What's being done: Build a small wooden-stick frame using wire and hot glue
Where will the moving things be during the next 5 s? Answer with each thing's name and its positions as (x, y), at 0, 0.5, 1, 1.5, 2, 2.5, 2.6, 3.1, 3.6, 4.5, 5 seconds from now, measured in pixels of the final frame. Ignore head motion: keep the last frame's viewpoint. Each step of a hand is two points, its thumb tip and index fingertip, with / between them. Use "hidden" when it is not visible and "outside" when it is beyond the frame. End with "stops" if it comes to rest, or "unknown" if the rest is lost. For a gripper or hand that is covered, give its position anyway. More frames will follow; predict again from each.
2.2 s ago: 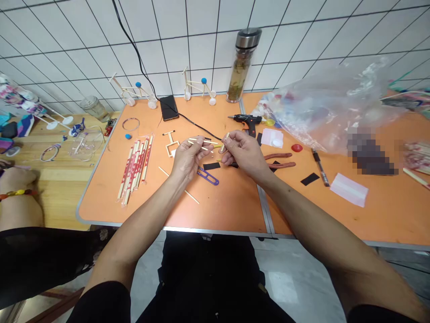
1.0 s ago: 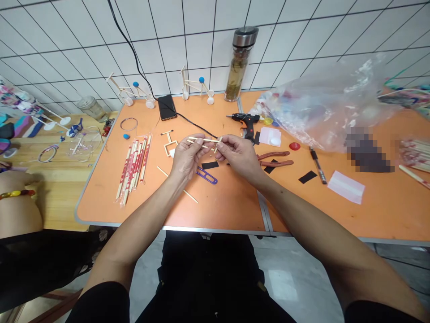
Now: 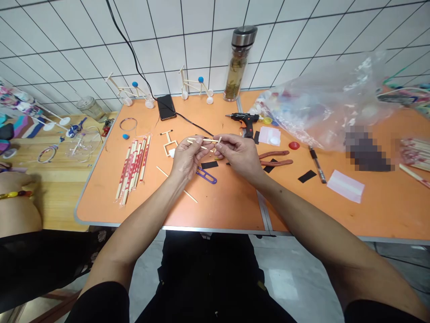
right hand: (212, 143)/(212, 141) (211, 142)/(215, 141) (212, 142)/(218, 143) (212, 141)/(217, 145) (212, 142)/(218, 144) (213, 142)/(219, 145) (215, 141)/(221, 144) (218, 140)/(221, 143) stops

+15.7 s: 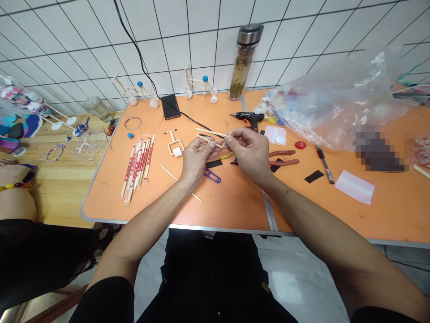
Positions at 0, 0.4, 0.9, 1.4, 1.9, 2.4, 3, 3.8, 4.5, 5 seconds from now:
cut wooden stick: (211, 132) (210, 132) (210, 132) (211, 132) (210, 133) (210, 133) (210, 135) (212, 135) (213, 138) (218, 148)
short wooden stick piece: (225, 141) (224, 141) (225, 141) (225, 141) (224, 141) (225, 141) (225, 142) (226, 141) (227, 144) (224, 152)
left hand: (219, 138)/(212, 142) (219, 138)/(213, 142) (218, 138)/(213, 142) (218, 138)/(213, 142) (218, 138)/(213, 142) (219, 140)/(214, 143) (217, 140)/(213, 143) (208, 144)/(201, 136) (190, 149)/(194, 134) (215, 152)/(215, 147)
right hand: (222, 135)/(226, 140) (222, 135)/(227, 141) (221, 135)/(226, 141) (222, 136)/(227, 142) (222, 137)/(226, 141) (222, 135)/(226, 141) (221, 137)/(225, 142) (223, 137)/(226, 143) (223, 141)/(227, 144) (221, 151)/(224, 156)

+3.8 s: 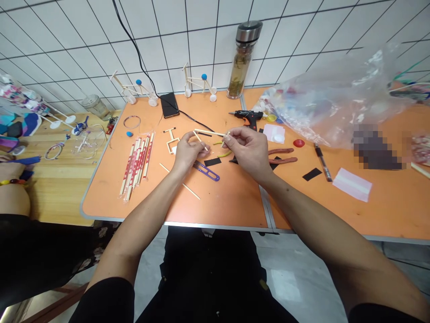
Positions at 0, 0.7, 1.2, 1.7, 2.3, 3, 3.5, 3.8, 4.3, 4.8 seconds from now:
black hot glue gun: (250, 117) (250, 117) (250, 117) (250, 117) (250, 117) (250, 117) (249, 116) (253, 107) (248, 97) (247, 121)
cut wooden stick: (210, 133) (211, 136) (216, 146) (218, 152) (222, 163) (228, 176) stops
cut wooden stick: (201, 141) (209, 145) stops
short wooden stick piece: (224, 139) (225, 142) (222, 150) (220, 149) (204, 135) (202, 135) (201, 134) (201, 134) (196, 130) (197, 127)
left hand: (206, 142)/(199, 134) (189, 147)/(193, 133) (214, 150)/(213, 145) (215, 152)/(216, 154) (208, 136)/(204, 137) (207, 135)/(200, 137) (207, 137)/(200, 137) (207, 136)/(201, 138) (202, 129)/(195, 132) (203, 127)/(197, 129)
right hand: (221, 135)/(225, 141) (221, 139)/(225, 142) (219, 149)/(222, 154) (214, 149)/(219, 154) (226, 163)/(228, 170) (250, 131)/(247, 131) (247, 126)/(257, 115) (251, 120)/(260, 110) (238, 117)/(248, 111) (237, 127)/(236, 134)

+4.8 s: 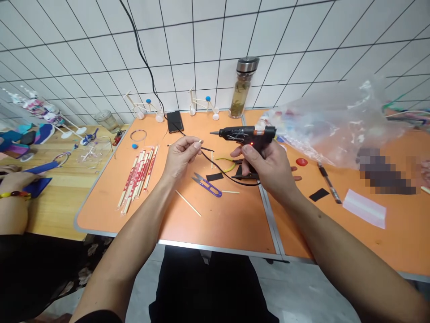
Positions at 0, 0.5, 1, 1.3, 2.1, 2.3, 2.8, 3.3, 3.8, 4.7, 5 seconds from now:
black hot glue gun: (250, 138) (248, 141) (247, 141) (247, 141) (247, 141) (247, 141) (247, 141) (247, 141) (247, 141) (252, 134) (264, 127)
right hand: (240, 143)/(239, 150) (240, 147)/(239, 155) (240, 147)/(238, 156) (240, 147)/(239, 156) (241, 147)/(239, 162) (241, 148)/(240, 161) (241, 147)/(241, 162) (240, 148)/(242, 161) (240, 147)/(241, 162) (246, 140)/(242, 151) (257, 126)/(263, 138)

